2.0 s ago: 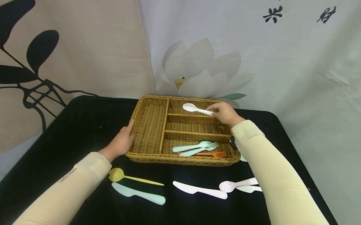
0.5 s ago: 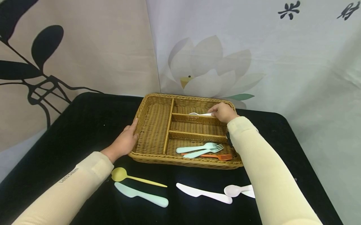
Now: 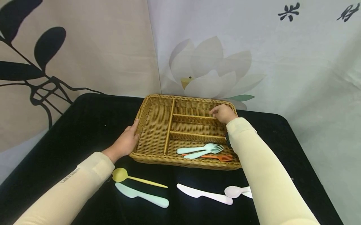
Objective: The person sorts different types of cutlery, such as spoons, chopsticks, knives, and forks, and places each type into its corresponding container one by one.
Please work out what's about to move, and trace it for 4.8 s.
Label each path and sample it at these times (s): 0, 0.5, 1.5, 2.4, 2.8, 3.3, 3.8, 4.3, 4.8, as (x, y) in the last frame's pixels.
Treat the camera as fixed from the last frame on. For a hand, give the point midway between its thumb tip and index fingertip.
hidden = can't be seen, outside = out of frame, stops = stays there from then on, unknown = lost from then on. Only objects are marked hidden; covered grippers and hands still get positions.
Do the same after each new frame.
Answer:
right hand: (209, 114) (210, 113) (207, 102) (182, 137) (166, 158) (151, 174) (147, 180) stops

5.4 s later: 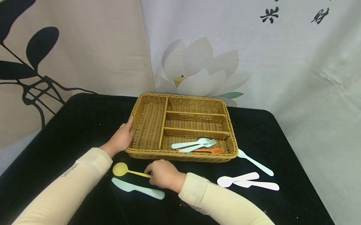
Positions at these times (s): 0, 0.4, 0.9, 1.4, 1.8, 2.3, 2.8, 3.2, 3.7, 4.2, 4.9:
yellow long-handled spoon: (137, 173) (139, 174) (148, 166) (159, 153) (168, 142) (178, 126) (187, 116) (191, 110) (193, 108) (194, 109) (193, 112)
right hand: (145, 177) (150, 178) (160, 170) (170, 159) (178, 149) (188, 132) (195, 122) (198, 117) (200, 113) stops

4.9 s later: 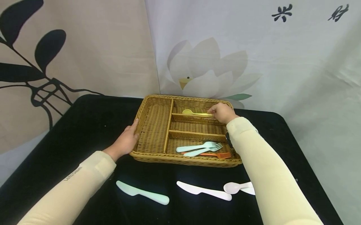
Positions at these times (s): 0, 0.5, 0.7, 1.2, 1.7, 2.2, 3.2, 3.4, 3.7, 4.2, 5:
right hand: (207, 114) (207, 113) (208, 112) (210, 107) (218, 102) (233, 112) (257, 149) (258, 153) (260, 159) (263, 167) (262, 172)

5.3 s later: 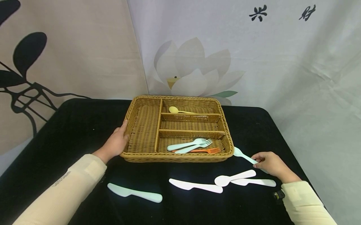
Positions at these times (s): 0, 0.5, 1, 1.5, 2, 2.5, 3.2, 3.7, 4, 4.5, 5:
mint green plastic spoon: (249, 159) (250, 158) (251, 142) (247, 128) (236, 118) (224, 110) (205, 106) (197, 107) (194, 108) (188, 110) (187, 112)
right hand: (251, 164) (251, 163) (252, 149) (248, 134) (238, 124) (227, 115) (209, 110) (200, 111) (197, 110) (192, 111) (190, 112)

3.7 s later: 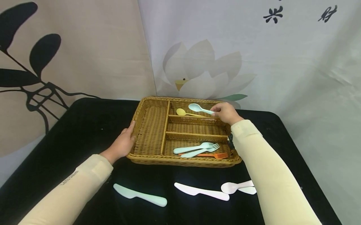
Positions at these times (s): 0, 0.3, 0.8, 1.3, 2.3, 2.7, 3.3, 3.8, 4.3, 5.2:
mint green plastic spoon: (205, 111) (201, 111) (196, 113) (194, 115) stops
right hand: (208, 114) (205, 113) (200, 114) (197, 115) (200, 107) (210, 105) (227, 122) (240, 140) (246, 160) (240, 178)

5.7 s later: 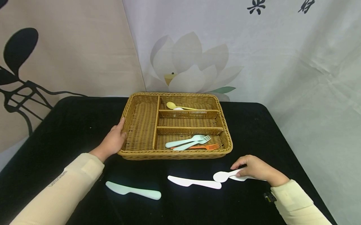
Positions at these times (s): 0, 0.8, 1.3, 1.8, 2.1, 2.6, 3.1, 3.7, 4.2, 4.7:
pale pink plastic spoon: (234, 173) (233, 172) (236, 162) (232, 142) (223, 133) (213, 120) (203, 110) (195, 108) (193, 107) (191, 108)
right hand: (230, 173) (229, 174) (231, 163) (229, 144) (222, 136) (211, 122) (201, 112) (194, 109) (192, 109) (190, 109)

